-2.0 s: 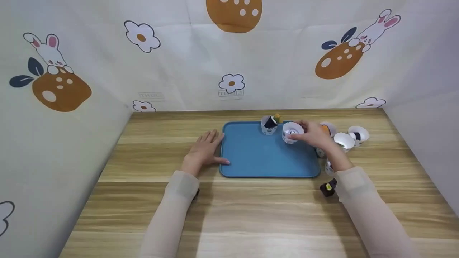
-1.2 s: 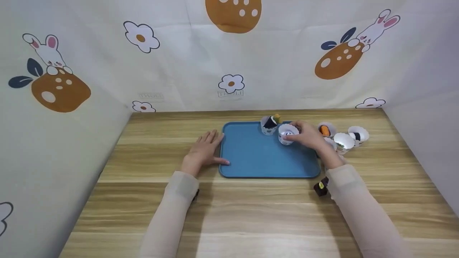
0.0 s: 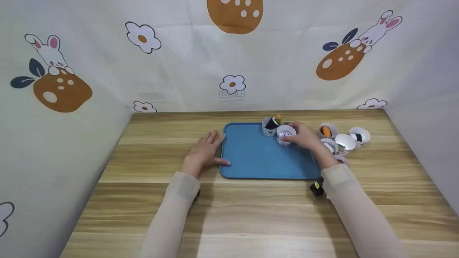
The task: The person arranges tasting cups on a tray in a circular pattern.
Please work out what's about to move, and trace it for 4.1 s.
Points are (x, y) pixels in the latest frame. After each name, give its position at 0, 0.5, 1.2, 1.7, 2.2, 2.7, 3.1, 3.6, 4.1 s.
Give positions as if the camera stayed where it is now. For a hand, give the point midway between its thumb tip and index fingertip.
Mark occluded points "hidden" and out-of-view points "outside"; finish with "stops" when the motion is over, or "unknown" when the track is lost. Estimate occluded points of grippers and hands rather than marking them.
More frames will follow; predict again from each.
right hand: (282, 135) (282, 134) (287, 132) (294, 131) (303, 130) (315, 133) (326, 140) (333, 150) (339, 154)

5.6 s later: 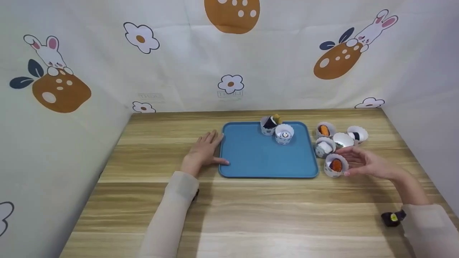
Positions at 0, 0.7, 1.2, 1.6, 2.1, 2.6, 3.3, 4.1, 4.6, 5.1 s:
white paper cup with red roe sushi: (336, 166) (335, 166) (335, 166) (335, 165) (334, 164) (332, 163) (328, 162) (318, 159) (310, 156) (302, 152)
right hand: (339, 165) (336, 167) (334, 167) (334, 166) (332, 165) (330, 164) (326, 163) (316, 160) (307, 157) (300, 153)

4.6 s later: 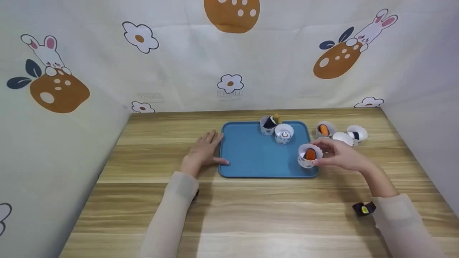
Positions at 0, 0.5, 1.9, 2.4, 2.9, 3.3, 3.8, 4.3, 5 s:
white paper cup with red roe sushi: (310, 156) (302, 152) (291, 149) stops
right hand: (307, 157) (300, 153) (290, 150) (290, 150) (290, 148) (292, 147) (298, 143) (305, 140) (316, 136)

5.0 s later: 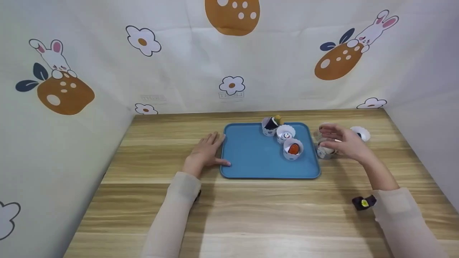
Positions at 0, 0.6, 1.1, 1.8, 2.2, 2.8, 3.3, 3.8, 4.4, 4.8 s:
right hand: (318, 137) (334, 129) (348, 122) (359, 123) (359, 128) (359, 134) (357, 135) stops

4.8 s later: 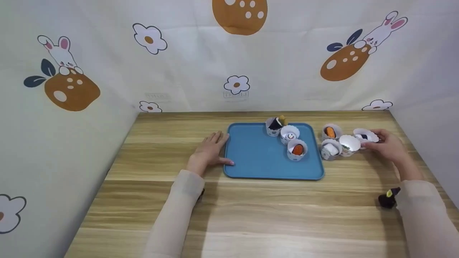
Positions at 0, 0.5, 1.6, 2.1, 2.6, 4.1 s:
white paper cup with black-banded white sushi: (365, 138) (368, 137) (364, 128) (356, 127) (347, 129) (314, 144)
right hand: (362, 141) (365, 138) (361, 129) (352, 129) (344, 131) (311, 146)

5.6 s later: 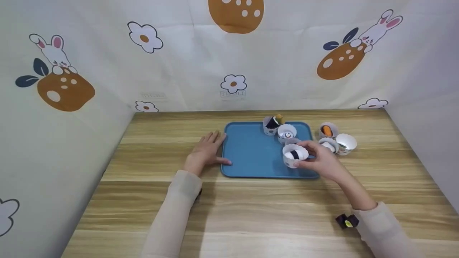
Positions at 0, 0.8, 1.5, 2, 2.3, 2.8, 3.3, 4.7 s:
white paper cup with black-banded white sushi: (295, 156) (290, 161) stops
right hand: (292, 158) (288, 163) (288, 165) (289, 165) (289, 166) (293, 164) (293, 165) (308, 152)

